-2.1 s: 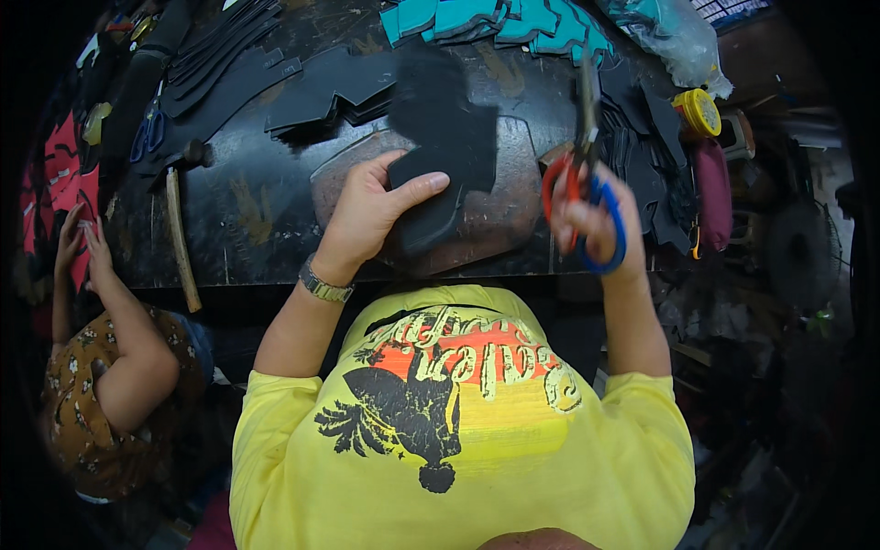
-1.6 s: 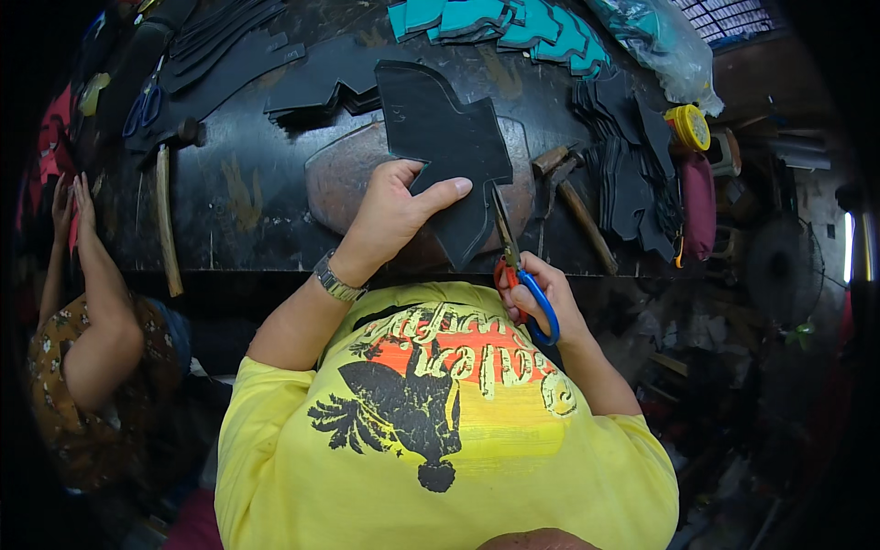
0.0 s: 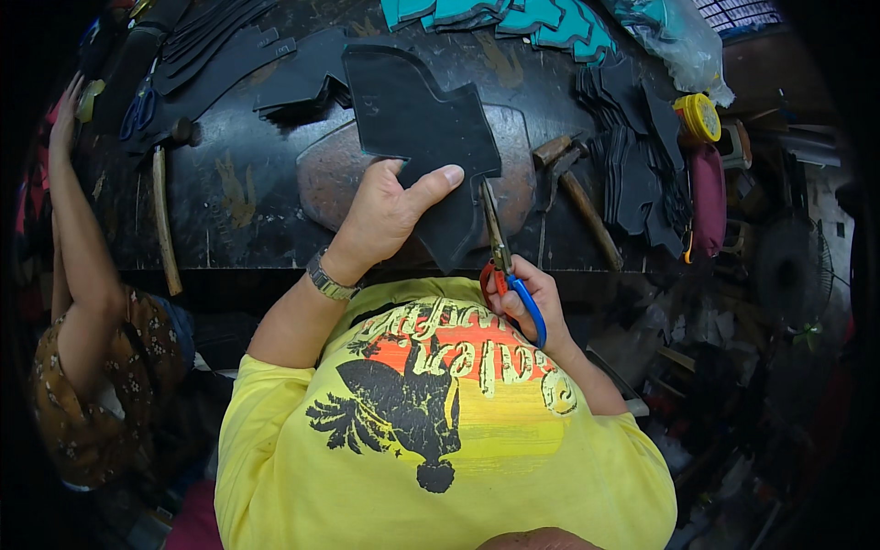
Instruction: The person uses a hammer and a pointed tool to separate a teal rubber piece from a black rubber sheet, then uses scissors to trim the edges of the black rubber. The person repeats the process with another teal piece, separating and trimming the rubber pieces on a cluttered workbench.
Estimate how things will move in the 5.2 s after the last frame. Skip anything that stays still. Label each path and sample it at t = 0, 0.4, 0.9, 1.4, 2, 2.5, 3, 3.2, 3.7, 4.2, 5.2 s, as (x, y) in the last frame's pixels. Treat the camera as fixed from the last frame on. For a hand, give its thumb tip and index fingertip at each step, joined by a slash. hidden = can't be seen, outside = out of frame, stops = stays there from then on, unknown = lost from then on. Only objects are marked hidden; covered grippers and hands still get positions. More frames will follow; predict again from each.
scissors with red and blue handles: (502, 258) (503, 254) (501, 254) (500, 256) (498, 258) (498, 260) (498, 262) (498, 261) (498, 261) (503, 264) (591, 196)
black and teal rubber piece: (429, 142) (432, 138) (434, 138) (435, 139) (435, 138) (434, 140) (434, 140) (433, 140) (432, 141) (419, 137) (454, 153)
right hand: (496, 297)/(491, 286) (488, 292)/(494, 279) (482, 295)/(491, 277) (480, 299)/(490, 278) (484, 302)/(491, 284) (488, 305)/(493, 285) (491, 304)/(494, 289) (493, 304)/(494, 289) (500, 301)/(492, 287) (494, 300)/(499, 286) (527, 210)/(534, 188)

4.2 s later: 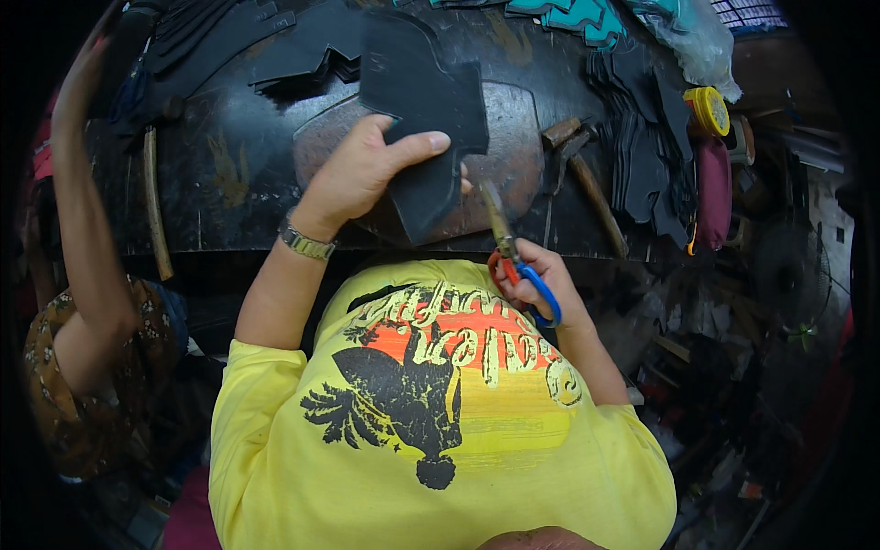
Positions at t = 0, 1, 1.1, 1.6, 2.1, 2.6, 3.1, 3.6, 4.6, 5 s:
scissors with red and blue handles: (507, 250) (603, 183) (589, 193) (513, 240) (512, 238) (510, 238) (510, 238) (504, 240) stops
black and teal rubber piece: (424, 115) (460, 133) (444, 120) (445, 118) (440, 112) (439, 112) (439, 110) (436, 111) (447, 116) (447, 115)
left hand: (437, 142)/(443, 143) (473, 176)/(479, 171) (452, 152)/(456, 157) (439, 143)/(459, 129) (440, 144)/(462, 134) (441, 143)/(464, 138) (441, 142)/(463, 138) (444, 145)/(459, 138) (442, 145)/(460, 148) (441, 146)/(457, 148)
right hand: (498, 288)/(502, 273) (536, 196)/(543, 173) (549, 221)/(548, 186) (498, 274)/(502, 259) (499, 275)/(507, 262) (497, 274)/(504, 261) (493, 279)/(501, 260) (485, 280)/(498, 265) stops

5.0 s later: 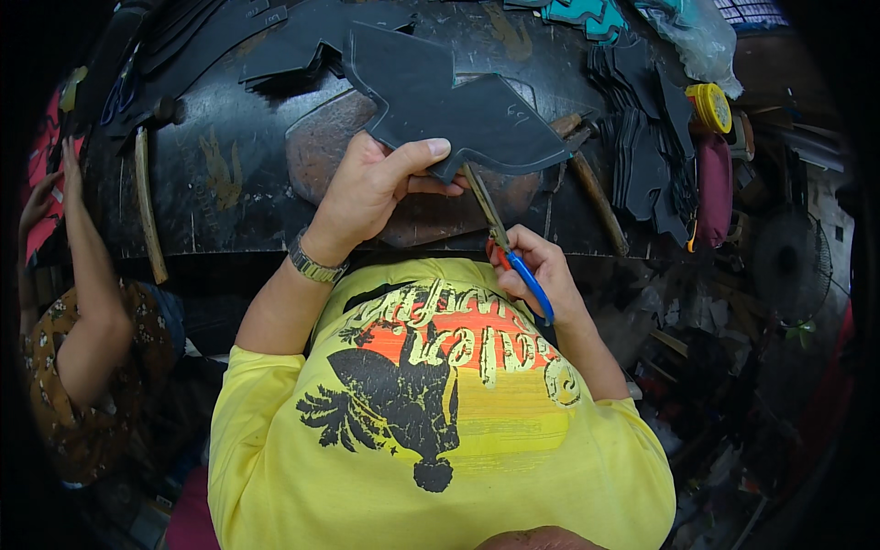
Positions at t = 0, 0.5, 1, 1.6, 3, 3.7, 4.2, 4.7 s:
scissors with red and blue handles: (502, 241) (503, 243) (563, 216) (536, 69) outside outside outside outside
black and teal rubber piece: (444, 111) (444, 111) (411, 99) (424, 139) outside outside outside outside
left hand: (438, 143)/(455, 145) (434, 139)/(454, 156) (407, 124)/(429, 135) (419, 170)/(436, 173) outside outside outside outside
right hand: (484, 281)/(494, 257) (479, 280)/(499, 262) (530, 249)/(560, 214) (543, 85)/(557, 67) outside outside outside outside

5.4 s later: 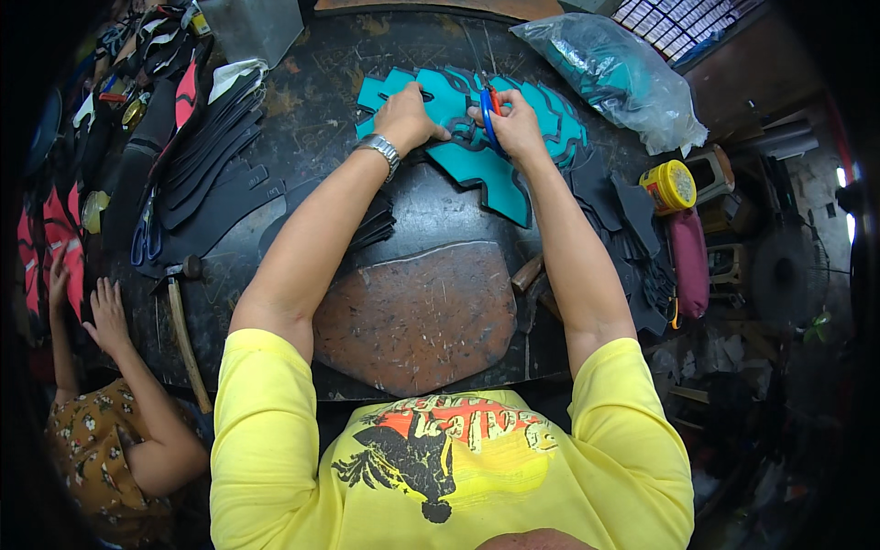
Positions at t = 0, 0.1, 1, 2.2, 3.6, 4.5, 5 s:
scissors with red and blue handles: (487, 99) (483, 97) (481, 134) (521, 364) (508, 376) stops
black and teal rubber piece with lettering: (440, 96) (437, 96) (394, 68) (445, 269) (442, 283) stops
left hand: (448, 138)/(416, 89) (447, 135)/(418, 88) (411, 87)/(401, 76) (462, 307)/(469, 293) (462, 319)/(468, 307) stops
right hand: (462, 110)/(487, 105) (460, 113)/(486, 106) (456, 149)/(473, 150) (521, 391)/(511, 380) (505, 407)/(502, 395) (496, 409)/(498, 396) (491, 412)/(502, 397)

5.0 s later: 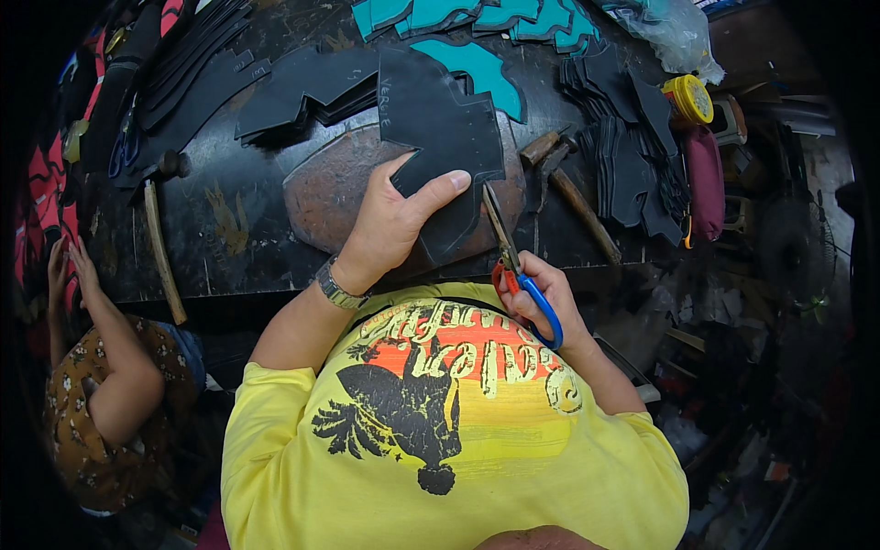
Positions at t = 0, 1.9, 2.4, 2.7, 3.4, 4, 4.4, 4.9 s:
scissors with red and blue handles: (510, 261) (617, 161) (588, 176) (601, 181) (516, 258) (514, 256) stops
black and teal rubber piece with lettering: (443, 142) (499, 219) (476, 168) (481, 162) (439, 133) stops
left hand: (459, 178)/(467, 174) (448, 259)/(448, 246) (462, 200)/(471, 190) (459, 192)/(467, 187) (428, 168)/(443, 160) (434, 167)/(460, 164) (431, 164)/(461, 169) (433, 165)/(461, 174)
right hand: (496, 302)/(508, 287) (567, 203)/(573, 164) (531, 210)/(529, 171) (537, 228)/(534, 180) (504, 296)/(510, 278) (502, 291)/(511, 280) (499, 291)/(509, 280) (493, 294)/(503, 273)

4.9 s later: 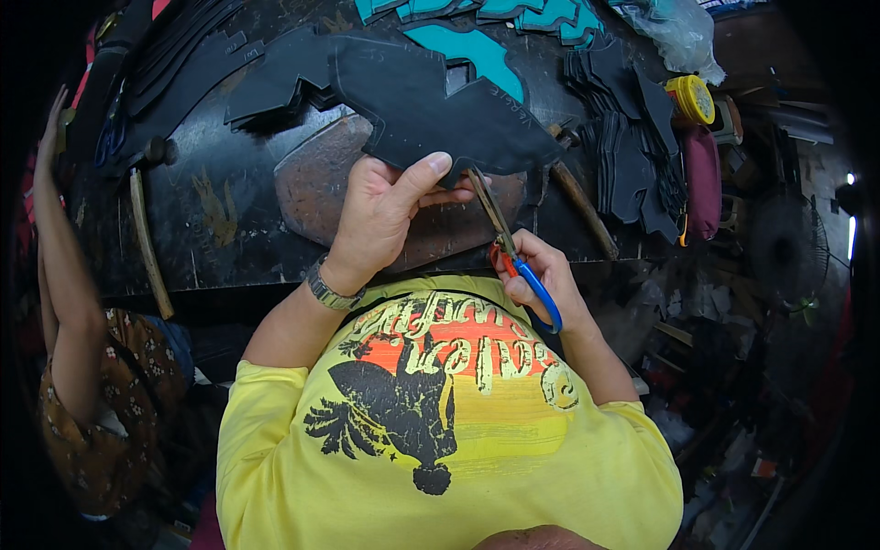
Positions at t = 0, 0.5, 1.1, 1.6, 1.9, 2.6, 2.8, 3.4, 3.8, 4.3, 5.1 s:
scissors with red and blue handles: (509, 247) (508, 249) (507, 252) (506, 252) (503, 251) (501, 256) (506, 252) (514, 257) (553, 165) (534, 143) (533, 161)
black and teal rubber piece with lettering: (440, 120) (445, 121) (447, 124) (444, 125) (442, 126) (442, 126) (452, 119) (497, 57) (488, 94) stops
left hand: (434, 153)/(462, 164) (437, 154)/(462, 169) (438, 159)/(462, 169) (438, 162)/(459, 165) (438, 163)/(459, 164) (436, 159)/(460, 165) (450, 147)/(467, 155) (512, 78)/(479, 109) (453, 6)/(418, 4) (435, 8)/outside (432, 7)/outside
right hand: (491, 288)/(501, 267) (490, 292)/(503, 273) (491, 294)/(501, 273) (492, 297)/(502, 278) (487, 296)/(500, 275) (479, 296)/(499, 273) (486, 291)/(507, 271) (496, 291)/(511, 267) (547, 200)/(533, 198) (538, 167)/(515, 177) (533, 187)/(516, 200)

